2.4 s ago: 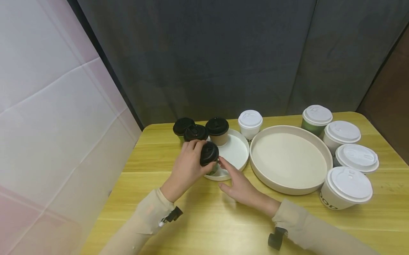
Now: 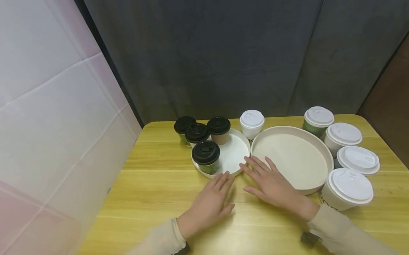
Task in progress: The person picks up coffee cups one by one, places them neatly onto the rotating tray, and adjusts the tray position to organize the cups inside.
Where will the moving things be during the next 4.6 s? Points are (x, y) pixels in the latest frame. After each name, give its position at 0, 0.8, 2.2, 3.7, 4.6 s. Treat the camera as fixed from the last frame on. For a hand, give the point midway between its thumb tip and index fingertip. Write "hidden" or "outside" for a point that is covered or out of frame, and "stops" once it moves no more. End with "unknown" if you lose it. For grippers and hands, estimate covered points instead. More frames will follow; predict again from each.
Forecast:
green cup with black lid: (207, 157) (205, 157) (198, 147) stops
left hand: (225, 189) (221, 192) (203, 185) (187, 158) (179, 124)
right hand: (233, 175) (229, 176) (216, 183) (209, 171) (194, 137)

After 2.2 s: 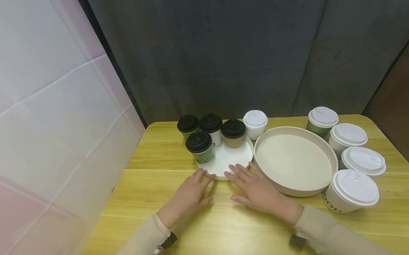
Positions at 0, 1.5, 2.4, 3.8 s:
left hand: (206, 185) (190, 159) (182, 124) (183, 122)
right hand: (219, 183) (212, 172) (197, 138) unknown

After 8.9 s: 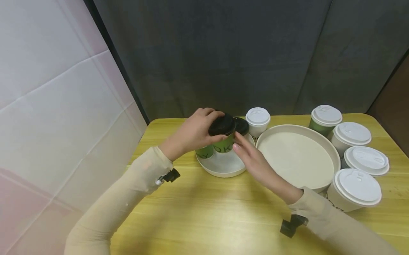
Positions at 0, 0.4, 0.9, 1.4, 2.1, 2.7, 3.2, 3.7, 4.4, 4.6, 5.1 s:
green cup with black lid: (222, 133) (225, 142) (227, 148) (227, 152) stops
left hand: (216, 126) (218, 135) (219, 143) (219, 148) (220, 150) (219, 151) (218, 150) (222, 151) (236, 174) (239, 179) (254, 183)
right hand: (226, 137) (228, 145) (229, 151) (229, 155) (228, 156) (228, 157) (229, 157) (237, 156) (250, 171) (255, 174) (267, 171)

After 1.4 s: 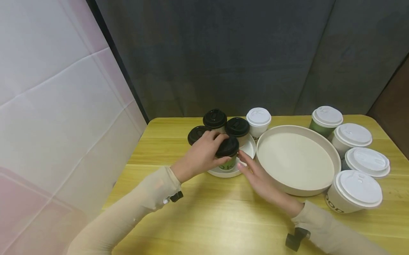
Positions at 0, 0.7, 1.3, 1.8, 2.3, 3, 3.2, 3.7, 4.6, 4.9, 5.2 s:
left hand: (220, 148) (220, 150) (220, 151) (219, 150) (223, 151) (237, 174) (239, 179) (254, 183) (302, 193) (315, 201) (324, 205)
right hand: (229, 155) (229, 156) (229, 157) (229, 157) (237, 156) (251, 172) (256, 174) (268, 172) (327, 176) (338, 181) (340, 183)

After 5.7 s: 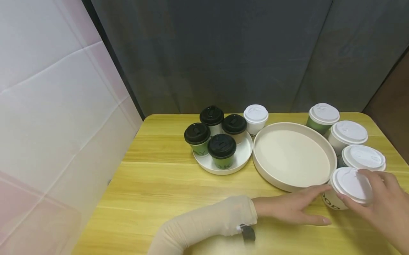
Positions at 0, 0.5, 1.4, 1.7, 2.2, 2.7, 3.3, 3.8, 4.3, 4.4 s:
white printed cup with white lid: (348, 188) (353, 187) (338, 168) (322, 159) (297, 146) (279, 143) (271, 145) (269, 147) stops
right hand: (336, 181) (347, 180) (324, 161) (312, 156) (285, 143) (266, 140) (258, 141) (255, 143) stops

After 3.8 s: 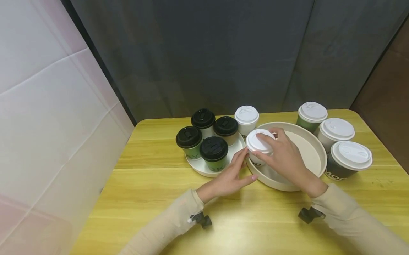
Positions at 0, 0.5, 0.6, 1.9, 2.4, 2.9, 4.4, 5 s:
white printed cup with white lid: (260, 147) (260, 147) (260, 147) (260, 148) (260, 148) (260, 147) (261, 134) (261, 134)
left hand: (243, 160) (242, 160) (242, 160) (268, 195) (271, 200) (269, 199) (248, 181) (247, 178)
right hand: (247, 144) (246, 144) (246, 144) (280, 179) (288, 190) (287, 191) (274, 190) (277, 187)

